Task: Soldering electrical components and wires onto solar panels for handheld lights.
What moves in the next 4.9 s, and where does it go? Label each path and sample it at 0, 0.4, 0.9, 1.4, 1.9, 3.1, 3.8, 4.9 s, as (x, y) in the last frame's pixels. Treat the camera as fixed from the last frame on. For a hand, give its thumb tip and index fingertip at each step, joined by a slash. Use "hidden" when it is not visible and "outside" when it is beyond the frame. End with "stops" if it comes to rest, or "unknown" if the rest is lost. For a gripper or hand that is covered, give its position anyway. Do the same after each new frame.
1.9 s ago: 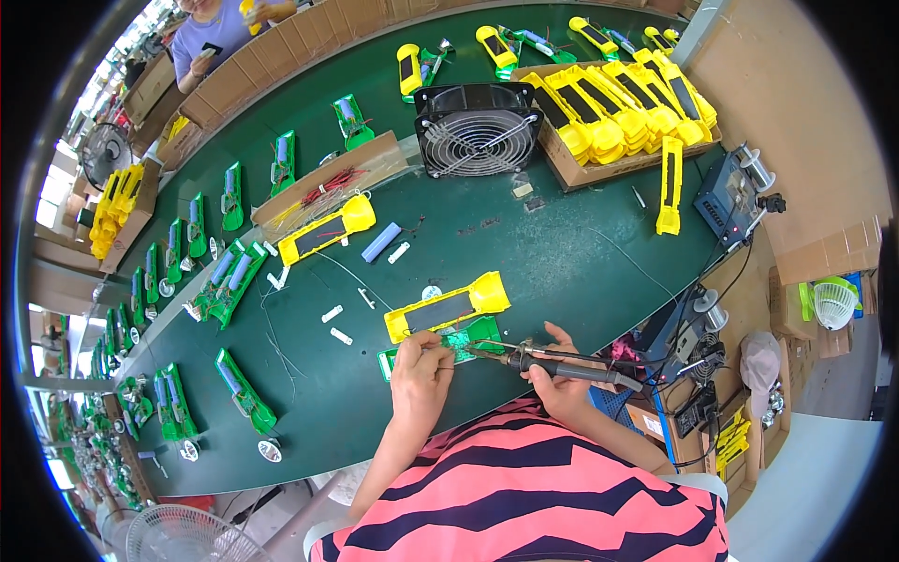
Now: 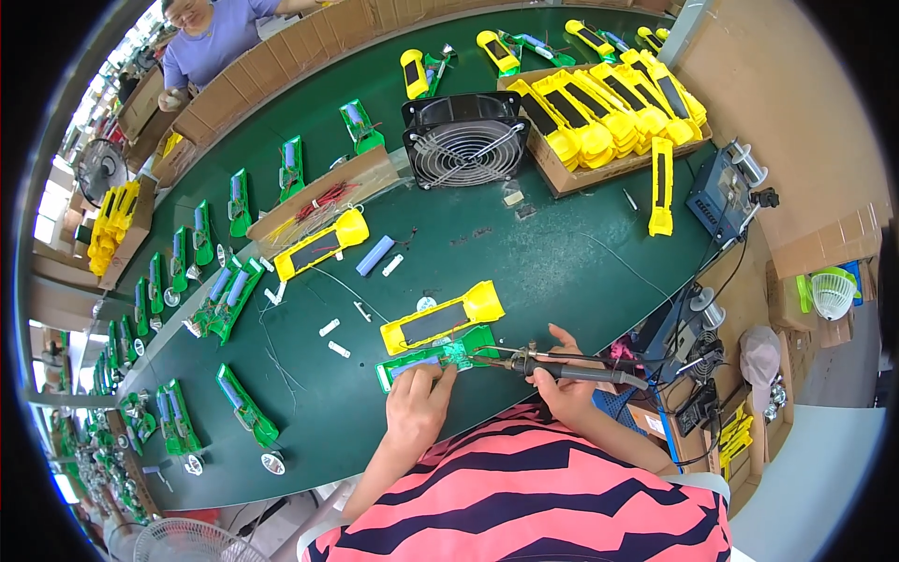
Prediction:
soldering iron: (553, 368) (548, 366) (547, 366) (577, 356) (678, 230) (561, 286) (554, 298) (515, 365)
green lamp housing with battery: (437, 360) (437, 360) (438, 360) (442, 358) (307, 132) stops
yellow solar panel cover: (441, 319) (441, 319) (441, 319) (441, 319) (443, 314) (287, 133) stops
green lamp housing with battery: (291, 169) (291, 169) (291, 169) (291, 169) (291, 169) (321, 149) (449, 377) (432, 407)
yellow solar panel cover: (662, 185) (662, 185) (662, 185) (662, 185) (665, 187) (513, 280) (514, 272) (451, 366)
left hand: (439, 384)/(450, 370) (441, 385)/(452, 371) (442, 384)/(453, 370) (442, 384)/(448, 366) (393, 346)/(390, 328) (325, 163)/(332, 154) (459, 407)/(476, 375) (406, 375)/(405, 374)
right hand: (531, 373)/(537, 358) (526, 370)/(532, 358) (526, 368)/(531, 357) (556, 355)/(562, 340) (646, 226)/(689, 207) (555, 311)/(556, 283) (553, 310)/(553, 287) (504, 374)/(503, 354)

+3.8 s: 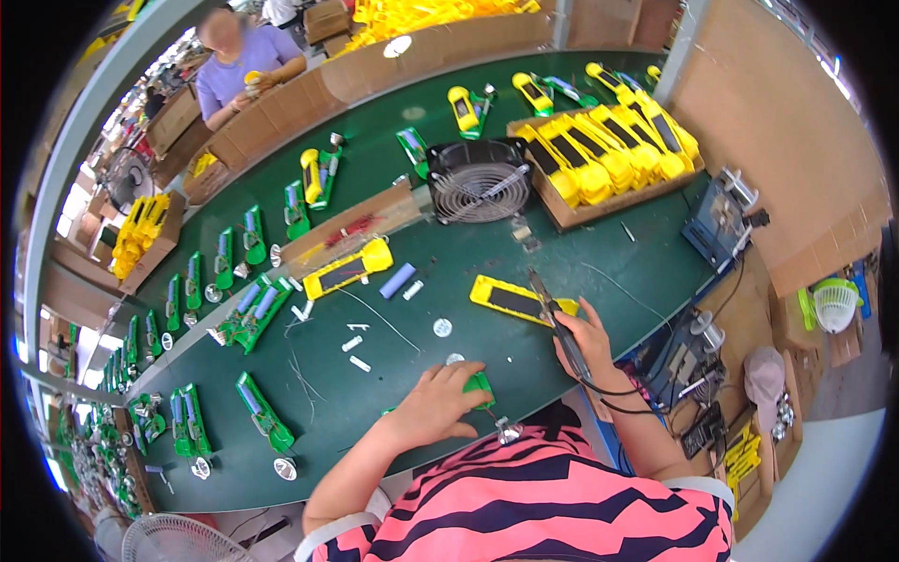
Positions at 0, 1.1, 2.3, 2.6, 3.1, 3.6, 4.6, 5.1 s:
soldering iron: (558, 326) (522, 385) (525, 366) (539, 370) (539, 370) (532, 369) (517, 369) (535, 344)
green lamp housing with battery: (461, 392) (442, 406) stops
yellow solar panel cover: (521, 302) (460, 379) (461, 382) (463, 378) (465, 379) (465, 381) (445, 373) (447, 371)
left hand: (469, 427)/(486, 396) (420, 395)/(420, 393) (424, 399)/(427, 400) (423, 399)/(425, 401) (422, 398)/(424, 399) (422, 399)/(423, 397) (454, 390)/(455, 387) (451, 388)/(454, 385)
right hand: (557, 338)/(557, 315) (512, 395)/(510, 374) (508, 377)/(506, 366) (529, 386)/(533, 359) (525, 398)/(530, 359) unknown

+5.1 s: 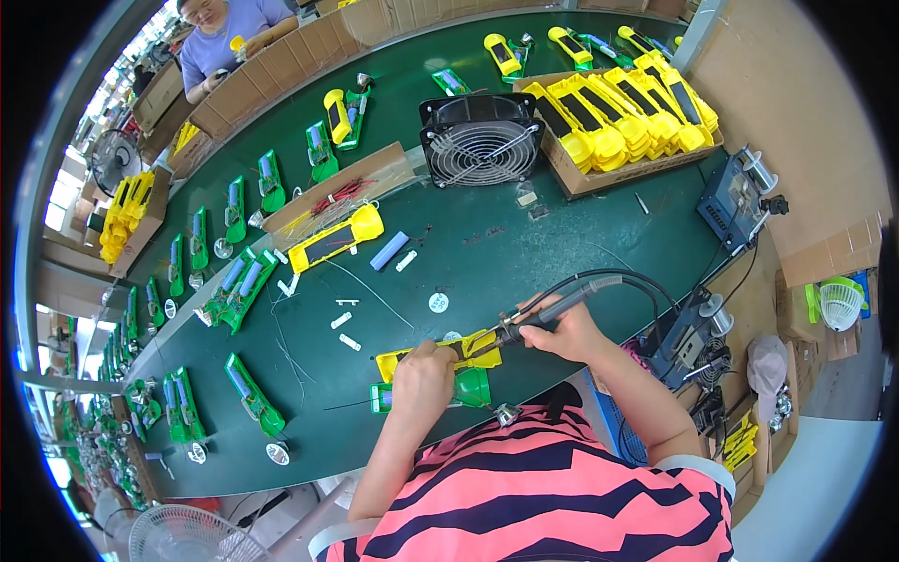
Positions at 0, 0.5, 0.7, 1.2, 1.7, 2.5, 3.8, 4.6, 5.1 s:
soldering iron: (538, 318) (533, 320) (536, 326) (487, 363) (496, 336) (550, 373) (555, 370) (550, 372) (548, 371)
green lamp housing with battery: (433, 393) (433, 393) (433, 393) (434, 395) (441, 369) (444, 361) stops
yellow solar panel cover: (441, 355) (440, 355) (441, 354) (443, 324) stops
left hand: (447, 362)/(450, 358) (445, 364)/(449, 359) (446, 364)/(449, 359) (445, 364)/(448, 360) (454, 369)/(446, 364) (450, 375)/(449, 367) (449, 372)/(440, 370) (447, 382)/(455, 370) (448, 383)/(455, 371)
right hand: (520, 333)/(517, 320) (514, 336)/(510, 324) (519, 340)/(515, 328) (481, 412)/(483, 350) (493, 377)/(486, 320) (535, 379)/(539, 364) (542, 372)/(549, 359) (536, 375)/(539, 363) (532, 374)/(537, 363)

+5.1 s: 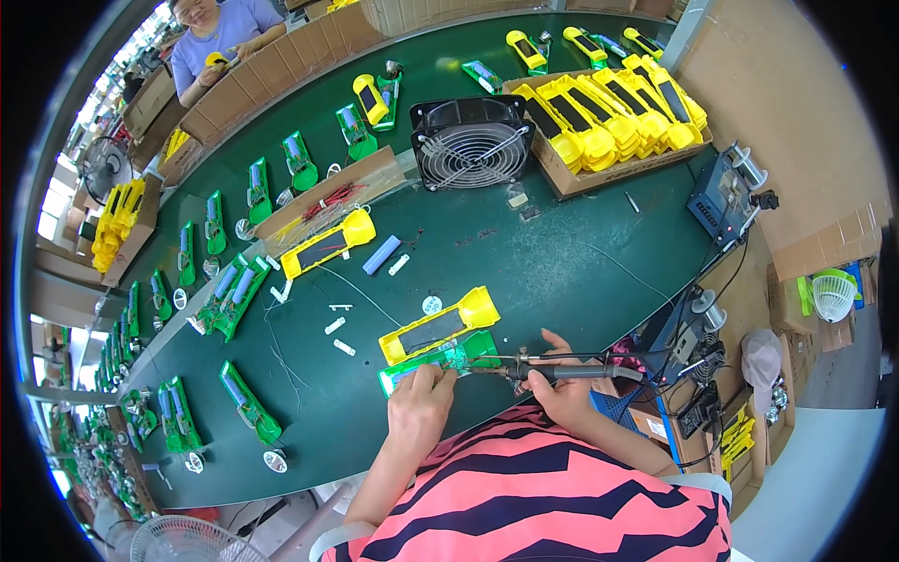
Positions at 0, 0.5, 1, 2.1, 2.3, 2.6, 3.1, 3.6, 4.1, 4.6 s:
soldering iron: (544, 371) (542, 368) (580, 351) (634, 302) (649, 305) (664, 257) (589, 123) (559, 312) (522, 345) (514, 341)
green lamp housing with battery: (438, 364) (438, 363) (447, 361) (283, 118) (305, 123) stops
yellow solar panel cover: (438, 327) (438, 327) (438, 327) (267, 124) (288, 126) stops
green lamp housing with battery: (301, 162) (301, 162) (301, 162) (301, 162) (301, 162) (324, 141) (465, 297) (461, 379) (432, 392) (432, 392)
yellow solar panel cover: hidden hidden hidden hidden hidden hidden (570, 118) (502, 306) (455, 362) (456, 363)
left hand: (444, 386)/(451, 374) (444, 385)/(452, 373) (429, 374)/(432, 361) (293, 155)/(266, 152) (315, 147)/(289, 144) (330, 166)/(344, 151) (429, 331)/(465, 293) (424, 360)/(431, 352) (413, 366)/(415, 365) (416, 367)/(420, 367)
right hand: (528, 375)/(532, 363) (530, 371)/(531, 360) (565, 351)/(567, 334) (625, 296)/(635, 282) (639, 297)/(648, 285) (646, 249)/(660, 233) (586, 135)/(595, 109) (548, 309)/(548, 289) (497, 353)/(501, 336) (495, 349)/(493, 342)

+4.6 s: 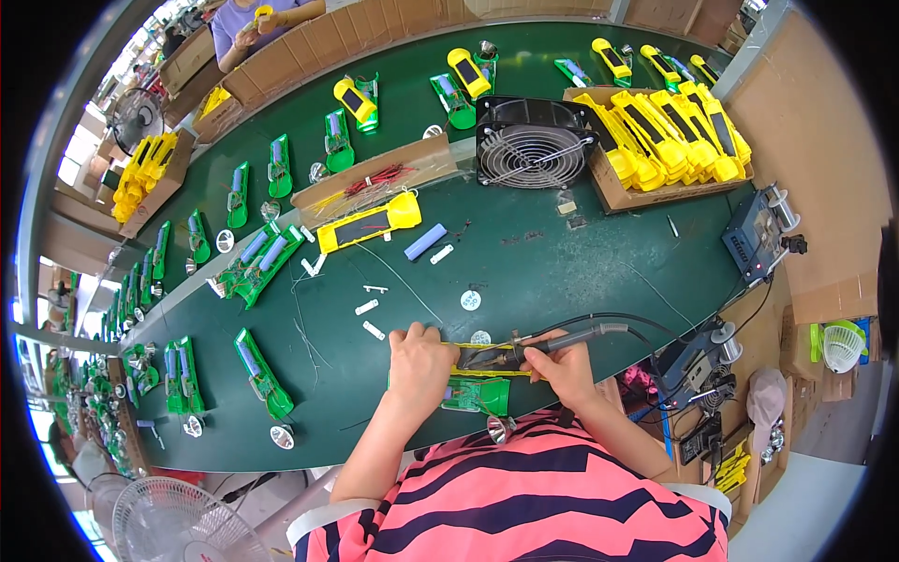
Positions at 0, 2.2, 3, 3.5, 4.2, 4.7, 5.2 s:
soldering iron: (545, 346) (559, 355) (581, 337) (576, 337) (525, 362) (535, 346) (560, 346)
green lamp housing with battery: (468, 395) (468, 395) (468, 395) (468, 395) (477, 379) (490, 370) (486, 353)
yellow solar panel cover: (485, 360) (521, 352) (517, 338) (519, 337) (526, 313) stops
left hand: (443, 359)/(447, 360) (478, 389)/(489, 374) (486, 355)/(488, 353) (484, 355)/(486, 353) (479, 355)/(482, 351) (465, 387)/(462, 360) (486, 363)/(489, 355)
right hand: (526, 351)/(524, 344) (540, 377)/(549, 338) (575, 343)/(573, 332) (561, 346)/(560, 334) (504, 403)/(516, 343) (518, 388)/(532, 332) (533, 372)/(543, 331)

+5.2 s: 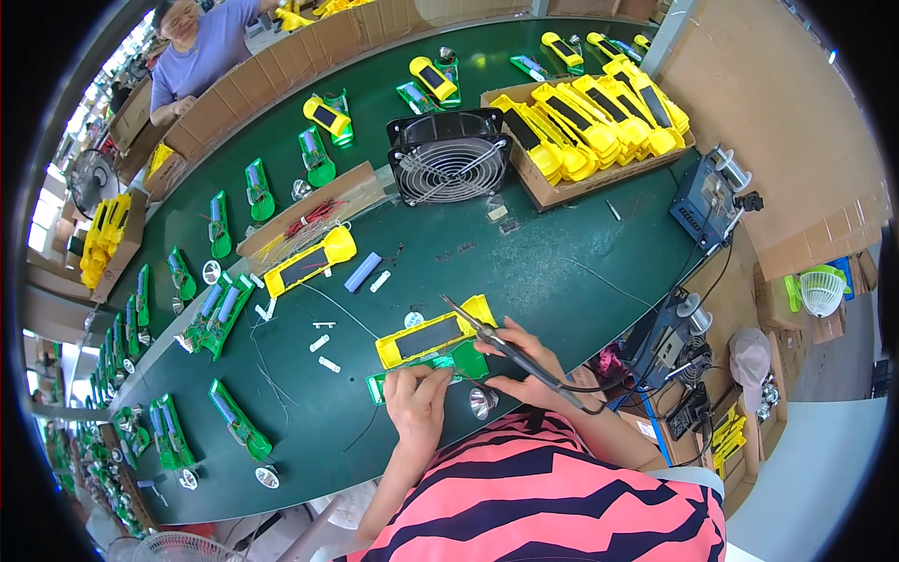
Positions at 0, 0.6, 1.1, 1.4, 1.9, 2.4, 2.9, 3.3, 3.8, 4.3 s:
soldering iron: (510, 351) (533, 379) (529, 381) (527, 382) (544, 378) (535, 381) (535, 381) (537, 379) (534, 375) (538, 371)
left hand: (441, 380)/(441, 371) (434, 382)/(429, 381) (431, 381)/(427, 381) (432, 381)/(427, 382) (435, 382)/(427, 377) (381, 414)/(377, 393) (432, 402)/(441, 386) (435, 401)/(441, 381) stops
right hand: (488, 381)/(490, 339) (512, 384)/(516, 368) (506, 384)/(510, 369) (509, 385)/(511, 369) (526, 380)/(533, 367) (519, 382)/(523, 369) (517, 386)/(521, 372) (519, 383)/(522, 370) (514, 380)/(519, 367) (518, 374)/(521, 363)

